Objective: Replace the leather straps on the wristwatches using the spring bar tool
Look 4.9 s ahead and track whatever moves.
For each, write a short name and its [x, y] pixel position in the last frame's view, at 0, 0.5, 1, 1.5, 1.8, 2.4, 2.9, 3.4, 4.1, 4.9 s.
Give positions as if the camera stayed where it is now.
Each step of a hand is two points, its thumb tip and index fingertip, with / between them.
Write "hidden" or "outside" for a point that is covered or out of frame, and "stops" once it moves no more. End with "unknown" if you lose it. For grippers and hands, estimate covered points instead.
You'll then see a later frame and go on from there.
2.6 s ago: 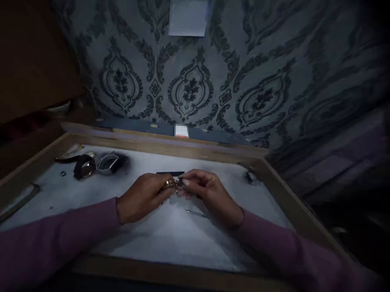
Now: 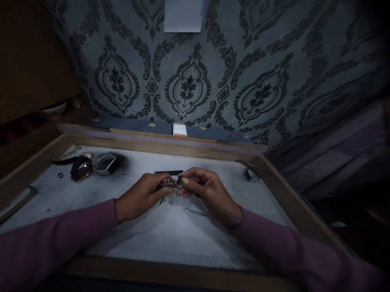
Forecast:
rose-gold watch with buckle strap: [169, 182] [168, 181] [168, 180] [168, 181] [168, 181] [166, 187] [160, 196] stops
left hand: [174, 187]/[172, 194] [175, 186]/[173, 193] [173, 184]/[172, 191] [172, 185]/[171, 192] [171, 184]/[168, 193] [170, 192]/[167, 200] [167, 201]/[166, 207] stops
right hand: [179, 178]/[180, 179] [180, 178]/[180, 178] [181, 177]/[180, 177] [180, 177]/[179, 177] [179, 177]/[179, 177] [180, 182]/[180, 181] [174, 197]/[173, 195] [175, 196]/[175, 192] stops

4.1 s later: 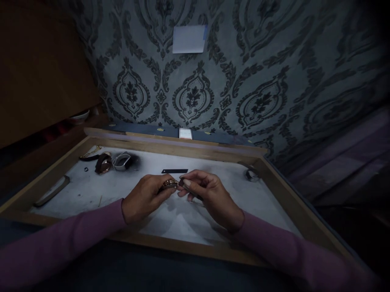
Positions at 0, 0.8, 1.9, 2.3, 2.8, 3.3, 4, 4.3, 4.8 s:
left hand: [175, 188]/[174, 194] [175, 187]/[173, 195] [176, 189]/[173, 197] [179, 190]/[175, 197] [181, 189]/[178, 192] [185, 187]/[175, 189] [183, 186]/[175, 190] [184, 186]/[175, 191] [179, 186]/[174, 187]
right hand: [182, 181]/[181, 180] [182, 180]/[182, 180] [183, 185]/[175, 185] [182, 185]/[175, 188] [180, 187]/[181, 191] [179, 186]/[183, 191] [181, 183]/[185, 186] [181, 185]/[186, 187] [179, 181]/[183, 183]

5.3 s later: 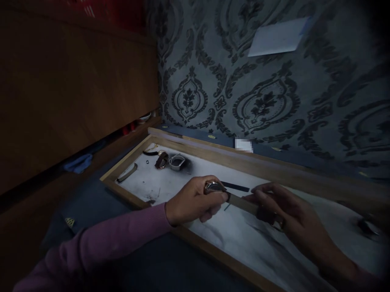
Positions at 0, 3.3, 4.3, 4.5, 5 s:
rose-gold watch with buckle strap: [214, 188] outside [211, 186] [234, 190] [236, 203]
left hand: [235, 197]/[223, 199] outside [237, 196]/[222, 199] [261, 202]/[238, 204] [267, 217]/[240, 218]

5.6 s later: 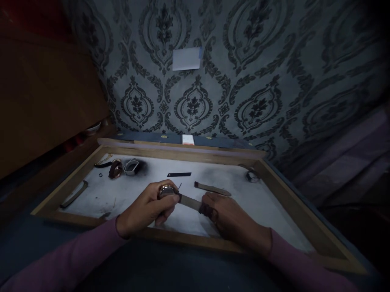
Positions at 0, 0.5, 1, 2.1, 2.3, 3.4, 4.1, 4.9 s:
rose-gold watch with buckle strap: [169, 191] [171, 193] [171, 192] [175, 186] [169, 170] [167, 163] [166, 161] [149, 147]
long leather strap piece: [213, 189] [213, 189] [213, 189] [213, 189] [211, 189] [207, 188] [208, 182] [206, 181]
thin silver spring bar tool: hidden hidden hidden [201, 177] [203, 175] [212, 188] [213, 183] [208, 180]
left hand: [183, 195]/[175, 202] [184, 196]/[179, 202] [186, 195]/[180, 202] [189, 192]/[180, 197] [183, 174]/[172, 180] [178, 166]/[167, 172] [178, 165]/[167, 168] [162, 147]/[154, 153]
right hand: [211, 208]/[206, 211] [212, 206]/[206, 208] [205, 198]/[179, 193] [203, 180]/[194, 175] [206, 176]/[202, 176] [216, 190]/[212, 188] [217, 186]/[214, 184] [212, 180]/[211, 187]

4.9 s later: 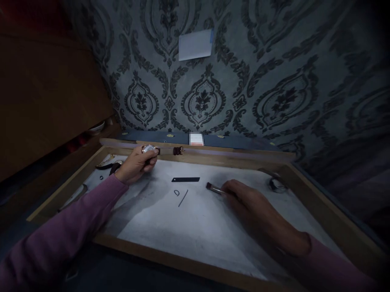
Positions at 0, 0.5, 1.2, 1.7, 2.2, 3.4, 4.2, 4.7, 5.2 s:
rose-gold watch with buckle strap: [149, 150] [150, 150] [135, 135] [140, 138] [148, 145] hidden hidden [144, 139] [144, 142]
long leather strap piece: [217, 190] [220, 189] [220, 189] [220, 189] [220, 189] [220, 189] [227, 190] [222, 187] [201, 175]
thin silver spring bar tool: [219, 190] [227, 181] [211, 184] [193, 178] [216, 175] [265, 176] [235, 199] [234, 198] hidden
left hand: [164, 150]/[154, 156] [164, 150]/[154, 155] [148, 134]/[139, 142] [152, 138]/[144, 145] [158, 147]/[151, 153] unknown
right hand: [225, 191]/[224, 198] [232, 182]/[229, 187] [215, 183]/[212, 189] [197, 178]/[195, 182] [219, 176]/[214, 178] [261, 176]/[263, 180] [241, 202]/[233, 196] [240, 199]/[233, 199] [204, 173]/[201, 174]

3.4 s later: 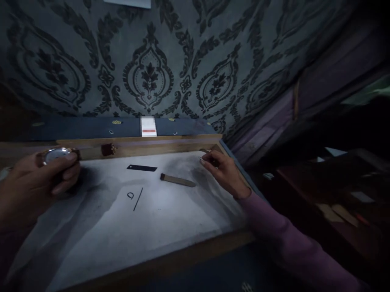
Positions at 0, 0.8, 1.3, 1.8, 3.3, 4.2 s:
rose-gold watch with buckle strap: hidden hidden [48, 154] [52, 156] [14, 155] [29, 158]
long leather strap piece: [178, 180] [176, 180] [172, 181] [148, 183] stops
thin silver spring bar tool: [204, 160] [184, 182] [183, 183] hidden [149, 168] [161, 158]
black snap-off blade: [142, 168] [142, 168] [142, 168] [143, 167] [141, 170] [155, 157]
right hand: [201, 161]/[202, 163] [188, 184]/[182, 180] [187, 182]/[182, 183] [156, 167]/[153, 168] [151, 167]/[156, 171] [162, 159]/[164, 162]

